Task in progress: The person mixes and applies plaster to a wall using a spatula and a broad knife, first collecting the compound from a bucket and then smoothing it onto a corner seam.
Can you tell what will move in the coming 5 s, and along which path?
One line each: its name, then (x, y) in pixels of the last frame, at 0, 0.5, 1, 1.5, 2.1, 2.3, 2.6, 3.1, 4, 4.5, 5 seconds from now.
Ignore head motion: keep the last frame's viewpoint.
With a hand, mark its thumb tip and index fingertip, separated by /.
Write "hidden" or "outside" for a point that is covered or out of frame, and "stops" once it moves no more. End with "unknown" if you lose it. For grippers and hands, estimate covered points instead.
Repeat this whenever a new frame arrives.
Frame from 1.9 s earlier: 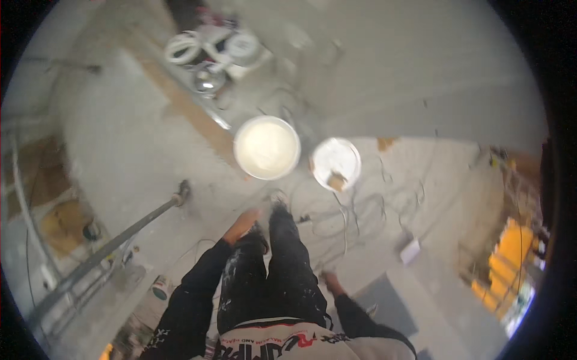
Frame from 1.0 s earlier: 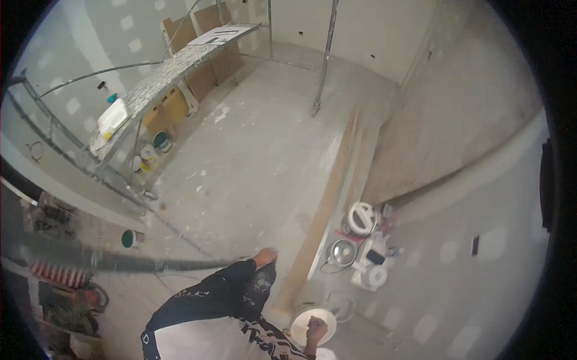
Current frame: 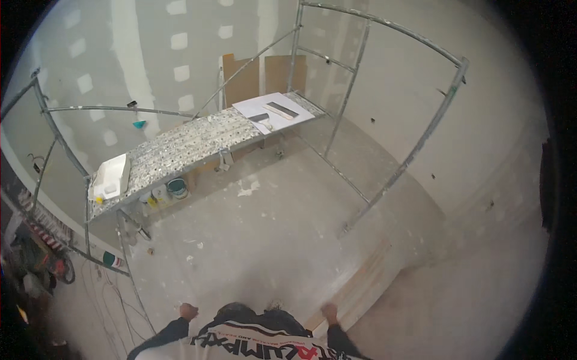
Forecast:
small putty spatula with white handle: (261, 120) (261, 120) (266, 110) (324, 142) (326, 126) (305, 109) (245, 119) (228, 217) (213, 262) (201, 271) outside
broad steel knife with wooden grip: (280, 111) (280, 111) (280, 111) (273, 113) (274, 105) (273, 101) (275, 129) (275, 236) (257, 308) (319, 308) outside
left hand: (201, 306)/(198, 309) (227, 239)/(229, 242) (235, 148)/(235, 152) (264, 121)/(252, 126) (264, 115)/(254, 113) (255, 117)/(247, 117) (245, 158)/(234, 162) (243, 269)/(238, 272) (264, 318)/(254, 310) (325, 311)/(323, 311) outside
right hand: (319, 307)/(323, 308) (276, 128)/(280, 125) (272, 122)/(273, 111) (325, 154)/(324, 153) (326, 136)/(323, 133) (309, 120)/(305, 117) (259, 120)/(247, 113) (241, 205)/(227, 210) (204, 246)/(207, 261) (204, 264)/(205, 267) outside

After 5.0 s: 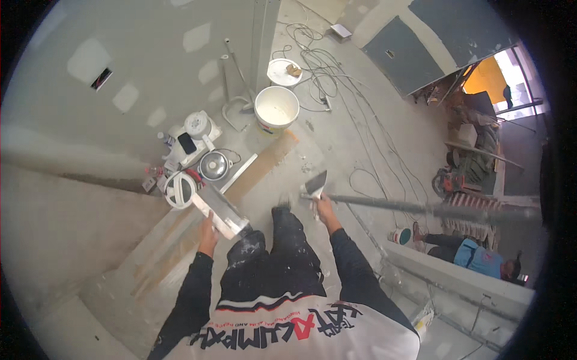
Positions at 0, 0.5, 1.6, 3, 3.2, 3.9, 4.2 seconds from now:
small putty spatula with white handle: (316, 188) (280, 112) (266, 111) (267, 113) (275, 109) (281, 82) (230, 78)
broad steel knife with wooden grip: (220, 211) (247, 196) (243, 198) (239, 155) (241, 139) (256, 76) (214, 77)
left hand: (210, 209)/(214, 206) (240, 198)/(240, 199) (234, 195)/(236, 199) (235, 156)/(233, 159) (234, 141)/(233, 146) (242, 86)/(248, 89) (200, 95)/(209, 93)
right hand: (314, 195)/(313, 191) (276, 117)/(277, 113) (266, 116)/(267, 113) (278, 113)/(277, 114) (285, 110)/(286, 110) (293, 85)/(276, 74) (255, 83)/(234, 75)

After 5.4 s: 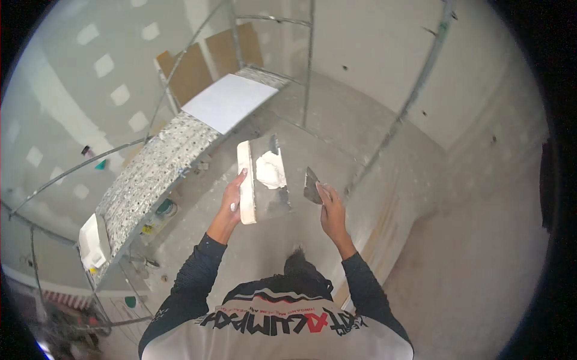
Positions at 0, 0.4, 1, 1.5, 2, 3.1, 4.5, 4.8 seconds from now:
small putty spatula with white handle: (313, 188) (339, 163) (269, 98) (280, 121) (248, 77) (258, 88) (267, 79) (255, 96)
broad steel knife with wooden grip: (263, 179) (226, 150) (248, 108) (249, 100) (227, 86) (242, 100) (240, 104) (239, 107)
left hand: (245, 168)/(256, 169) (205, 142)/(210, 134) (242, 110)/(241, 102) (239, 103)/(236, 96) (222, 90)/(220, 89) (227, 96)/(238, 96) (226, 103)/(239, 101) (226, 103)/(239, 101)
right hand: (326, 201)/(320, 181) (338, 185)/(338, 171) (292, 115)/(279, 97) (295, 125)/(281, 115) (265, 88)/(251, 76) (266, 92)/(257, 84) (272, 89)/(265, 90) (268, 102)/(258, 91)

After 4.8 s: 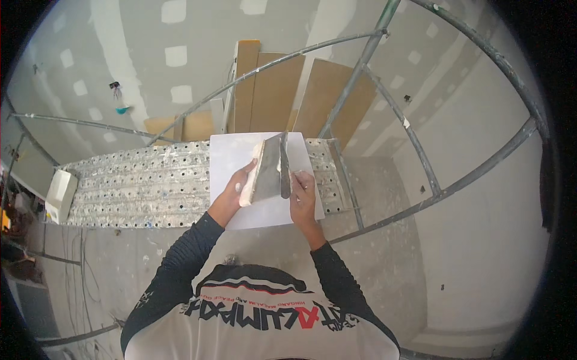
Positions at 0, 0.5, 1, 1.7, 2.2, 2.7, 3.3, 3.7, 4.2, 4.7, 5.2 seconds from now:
small putty spatula with white handle: (287, 173) (286, 209) (275, 198) (281, 180) (312, 178) (304, 187) (134, 352) outside outside outside outside
broad steel knife with wooden grip: (263, 170) (227, 151) (233, 173) (221, 171) (226, 179) (233, 187) stops
left hand: (252, 157)/(266, 160) (213, 148)/(216, 142) (223, 173)/(223, 162) (204, 159)/(205, 157) (208, 175)/(199, 167) (177, 340)/(165, 334) outside outside outside outside outside
right hand: (295, 187)/(293, 171) (296, 222)/(289, 217) (285, 212)/(278, 213) (288, 196)/(294, 186) (308, 195)/(315, 186) (293, 211)/(298, 196) (144, 357)/(142, 355) outside outside outside outside

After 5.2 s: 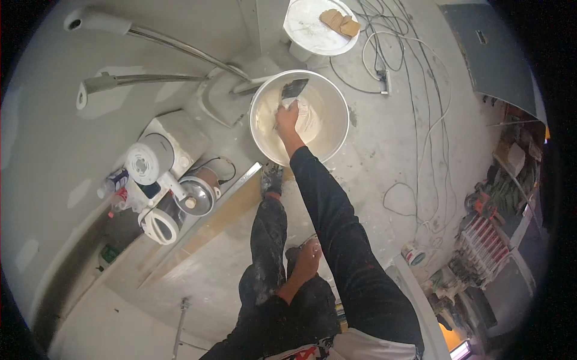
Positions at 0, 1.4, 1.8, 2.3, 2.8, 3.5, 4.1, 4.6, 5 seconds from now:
small putty spatula with white handle: (292, 94) (274, 127) (304, 114) (335, 185) outside outside outside stops
left hand: (318, 247)/(316, 239) (314, 230)/(314, 226) (313, 226)/(313, 222) (221, 215)/(221, 205) (232, 218)/(236, 213) (317, 306)/(319, 295) (312, 320)/(314, 314) outside outside
right hand: (279, 104)/(288, 95) (292, 130)/(277, 125) (324, 124)/(312, 118) (335, 216)/(329, 189) outside outside outside stops

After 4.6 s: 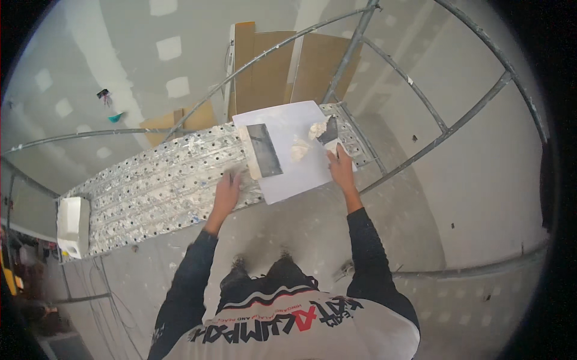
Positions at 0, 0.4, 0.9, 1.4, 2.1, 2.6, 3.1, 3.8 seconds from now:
small putty spatula with white handle: (329, 137) (326, 129) (308, 134) (347, 152) (316, 166) (325, 116) (310, 136) (345, 144)
broad steel knife with wooden grip: (261, 150) (236, 143) (273, 140) (267, 127) (277, 143) (269, 164) (269, 159) (291, 138)
left hand: (238, 176)/(232, 177) (233, 148)/(223, 142) (267, 140)/(273, 135) (263, 127)/(258, 123) (273, 145)/(254, 138) (265, 172)/(248, 161) (267, 176)/(253, 163) (284, 155)/(279, 144)
right hand: (328, 149)/(331, 146) (331, 142)/(329, 135) (322, 145)/(317, 132) (347, 166)/(343, 161) (324, 174)/(318, 176) (328, 131)/(322, 130) (313, 151)/(315, 148) (345, 154)/(343, 156)

